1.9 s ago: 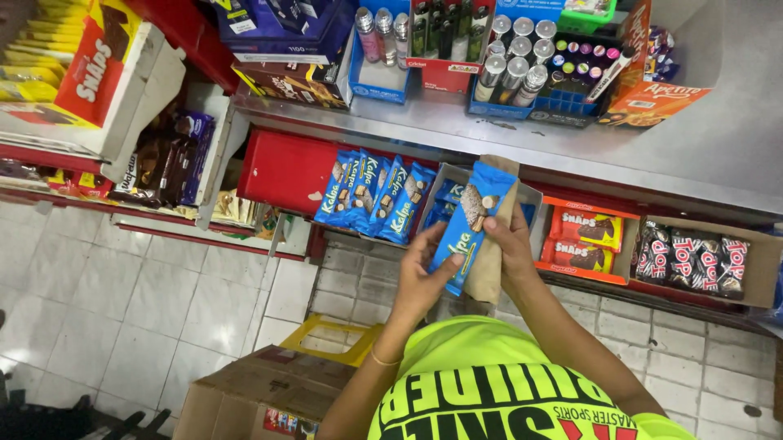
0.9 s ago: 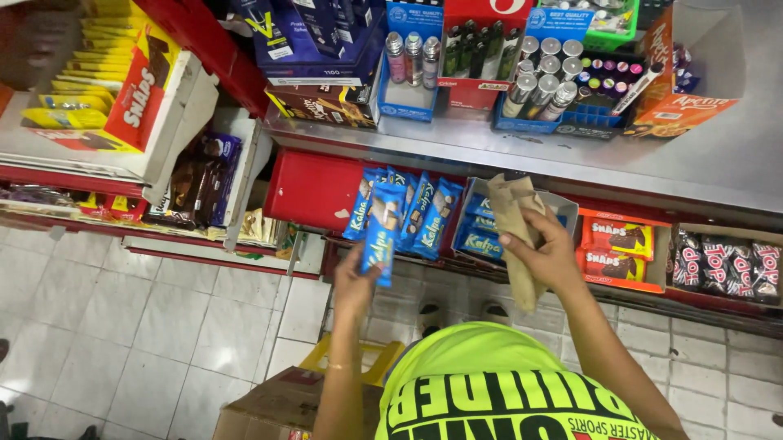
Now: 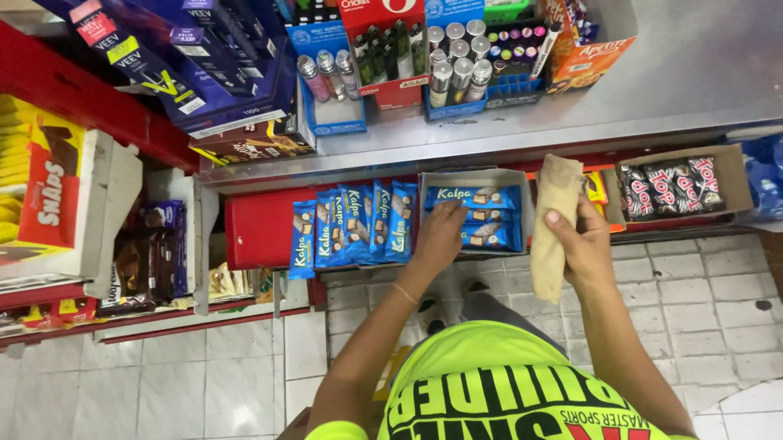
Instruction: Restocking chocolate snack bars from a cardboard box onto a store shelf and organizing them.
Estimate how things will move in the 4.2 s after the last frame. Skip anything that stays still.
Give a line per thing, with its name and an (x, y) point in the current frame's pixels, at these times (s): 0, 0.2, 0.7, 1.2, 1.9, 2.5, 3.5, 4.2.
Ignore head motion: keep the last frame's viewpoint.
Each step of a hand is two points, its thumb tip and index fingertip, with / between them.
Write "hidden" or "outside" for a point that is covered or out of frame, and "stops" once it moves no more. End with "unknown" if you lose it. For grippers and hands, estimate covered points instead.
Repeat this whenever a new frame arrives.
beige wiping cloth: (554, 224) (566, 227) (624, 221) (514, 214) (455, 279) (400, 264) (521, 219) (545, 216)
blue Kalpa wafer bar: (472, 197) (472, 197) (487, 197) (491, 262) (373, 257) (352, 256) (308, 246) (308, 246)
left hand: (456, 222)/(469, 207) (462, 206)/(472, 187) (477, 215)/(469, 197) (507, 260)/(492, 221) (360, 261)/(341, 251) (321, 239)/(350, 241) (457, 253)/(454, 237) (464, 245)/(467, 217)
right hand: (548, 212)/(560, 194) (554, 221)/(566, 201) (630, 211)/(631, 198) (511, 240)/(505, 216) (481, 301)/(458, 287) (414, 293)/(393, 272) (511, 235)/(510, 211) (536, 218)/(538, 193)

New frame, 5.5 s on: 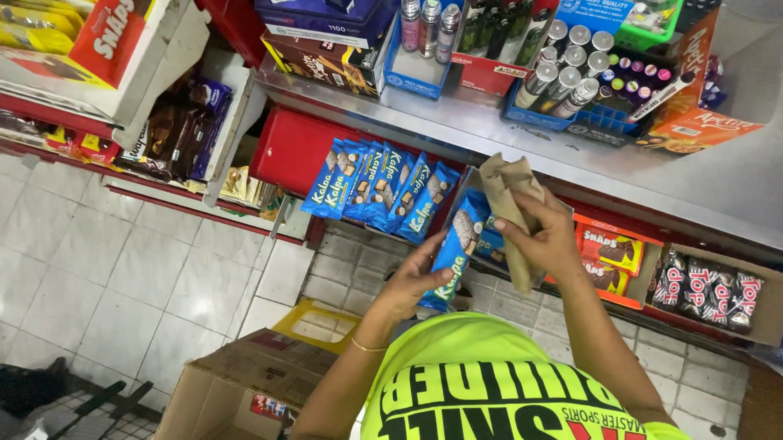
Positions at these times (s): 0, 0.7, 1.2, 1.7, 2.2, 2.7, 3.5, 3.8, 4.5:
beige wiping cloth: (511, 214) (427, 255) (502, 204) (559, 238) (558, 249) (578, 249) (501, 213) (469, 238) (463, 235)
blue Kalpa wafer bar: (455, 251) (406, 239) (407, 227) (418, 185) (419, 194) stops
blue Kalpa wafer bar: hidden (493, 220) (493, 220) (493, 220) (493, 220) (509, 232) (482, 210) (436, 183) (451, 217)
left hand: (455, 278)/(451, 233) (394, 242)/(400, 230) (411, 240)/(394, 214) (431, 201)/(428, 185) (496, 245)/(519, 224) (494, 240)/(512, 226) (453, 182)/(481, 189) (410, 167)/(451, 181) (412, 185)/(447, 194)
right hand: (497, 225)/(504, 200) (432, 283)/(425, 262) (485, 217)/(489, 191) (541, 248)/(554, 222) (540, 257)/(555, 233) (561, 257)/(578, 234) (488, 241)/(493, 208) (473, 270)/(464, 244) (460, 267)/(457, 238)

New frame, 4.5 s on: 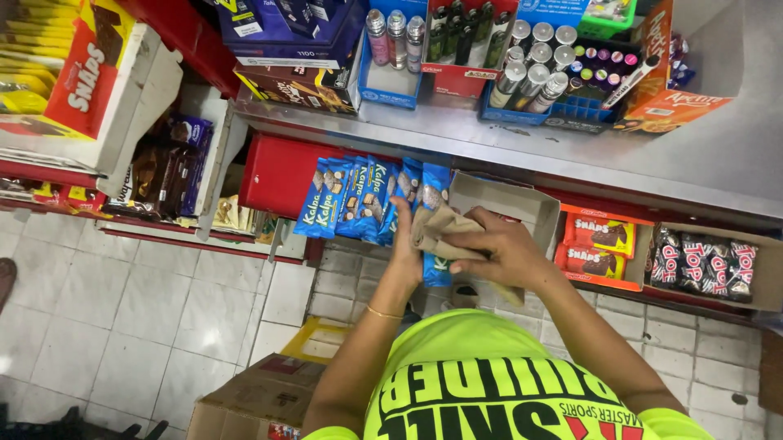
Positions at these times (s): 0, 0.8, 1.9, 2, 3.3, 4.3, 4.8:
beige wiping cloth: (450, 238) (432, 227) (543, 234) (558, 237) (495, 237) (416, 245) (438, 249)
blue Kalpa wafer bar: (436, 222) (397, 228) (339, 193) stops
blue Kalpa wafer bar: (486, 248) (486, 248) (486, 248) (486, 248) (485, 226) (375, 206) (354, 210)
left hand: (394, 195)/(431, 197) (381, 208)/(401, 205) (372, 185)/(370, 177) (445, 211)/(446, 204) (457, 181)/(468, 201) (347, 201)/(375, 197) (341, 201)/(329, 182)
right hand: (451, 271)/(445, 242) (425, 242)/(423, 219) (532, 246)/(538, 220) (555, 230)/(561, 209) (485, 271)/(487, 241) (432, 274)/(412, 252) (459, 280)/(438, 257)

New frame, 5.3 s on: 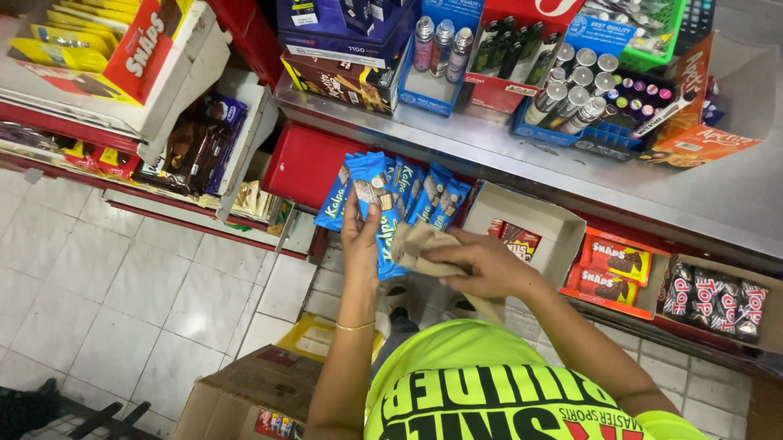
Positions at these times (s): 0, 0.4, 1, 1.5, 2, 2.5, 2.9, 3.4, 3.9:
beige wiping cloth: (428, 253) (439, 261) (461, 219) (408, 257) (420, 238) (418, 252) (483, 228) (550, 240) (582, 265)
blue Kalpa wafer bar: (380, 214) (386, 231) (422, 266) (384, 258) (378, 236) (396, 243) (432, 266) (397, 202) (411, 200)
left hand: (373, 208)/(355, 185) (369, 219)/(369, 198) (398, 234)/(439, 247) (350, 218)/(375, 213) (359, 210)/(376, 214) (412, 280)/(390, 227) (424, 309)/(419, 256) (406, 223)/(384, 203) (445, 227)/(445, 210)
right hand: (443, 285)/(427, 259) (452, 295)/(439, 270) (454, 243)/(447, 215) (428, 285)/(405, 261) (421, 275)/(416, 243) (432, 285)/(416, 259) (476, 245)/(472, 217) (534, 255)/(544, 225) (566, 276)/(579, 246)

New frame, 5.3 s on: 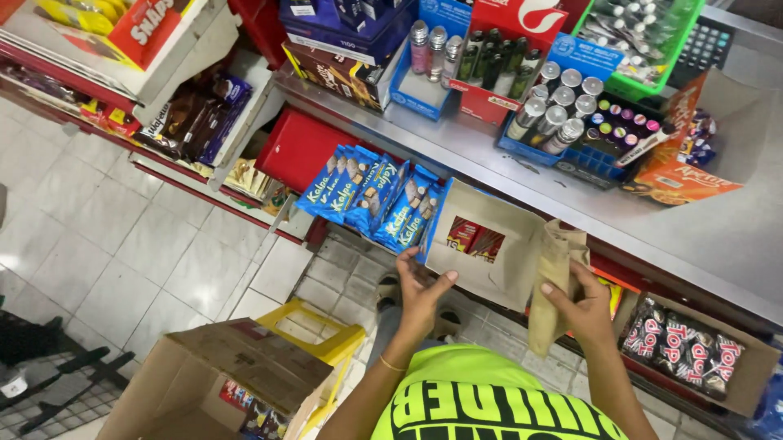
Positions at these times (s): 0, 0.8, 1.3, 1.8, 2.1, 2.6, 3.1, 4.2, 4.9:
beige wiping cloth: (555, 281) (477, 213) (459, 202) (465, 198) (528, 214) (556, 279) (530, 287) (518, 276) (536, 275)
Kalpa cardboard display box: (483, 242) (254, 157) (260, 150) (279, 141) (402, 185) (465, 243) (472, 243) (467, 238) (467, 238)
blue Kalpa wafer bar: (389, 202) (389, 202) (389, 202) (389, 202) (389, 202) (389, 202) (389, 202) (389, 202) (364, 203)
left hand: (454, 273)/(416, 249) (241, 177)/(197, 188) (242, 176)/(206, 159) (242, 177)/(235, 167) (350, 205)/(349, 179) (429, 252)/(405, 237) (439, 265)/(412, 242) (383, 226)/(366, 207) (360, 214)/(360, 203)
right hand: (539, 292)/(553, 263) (464, 222)/(480, 198) (442, 211)/(458, 187) (451, 204)/(467, 180) (516, 223)/(536, 201) (534, 286)/(555, 260) (514, 289)/(523, 263) (496, 275)/(514, 252) (520, 278)/(538, 255)

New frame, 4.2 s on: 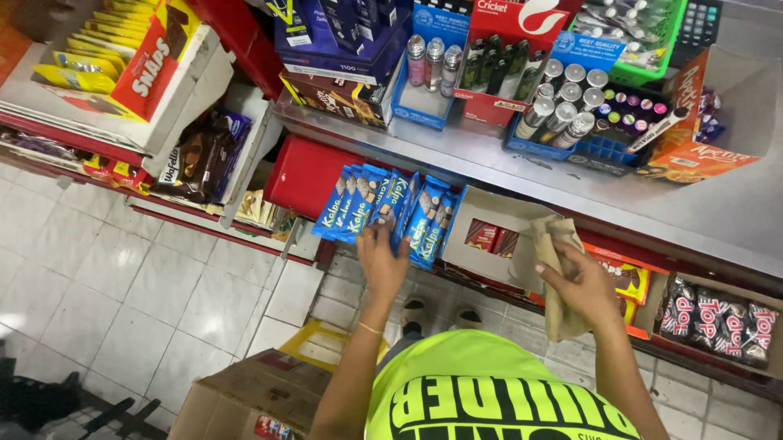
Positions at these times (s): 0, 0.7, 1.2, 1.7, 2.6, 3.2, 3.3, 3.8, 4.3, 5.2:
beige wiping cloth: (559, 271) (579, 269) (441, 284) (537, 243) (582, 288) (556, 293) (557, 293) (558, 293) (557, 292) (468, 273)
blue Kalpa wafer bar: (404, 213) (395, 220) (434, 225) (467, 273) (520, 238) (516, 262) (517, 265) (533, 254) stops
blue Kalpa wafer bar: (388, 202) (388, 202) (388, 202) (388, 202) (388, 202) (388, 202) (388, 202) (388, 202) (388, 202) (455, 223)
left hand: (413, 239)/(394, 222) (393, 233)/(390, 220) (398, 228)/(427, 224) (453, 290)/(455, 265) (476, 245)/(502, 225) (484, 255)/(496, 245) (480, 256)/(487, 254) (444, 203)/(442, 202) (397, 215)/(383, 205) (424, 219)/(450, 216)
right hand: (537, 274)/(550, 248) (563, 274)/(578, 249) (457, 310)/(438, 289) (527, 258)/(533, 228) (563, 287)/(579, 263) (542, 300)/(552, 273) (543, 299)/(552, 272) (540, 298)/(551, 271) (538, 296)/(549, 269) (475, 308)/(468, 281)

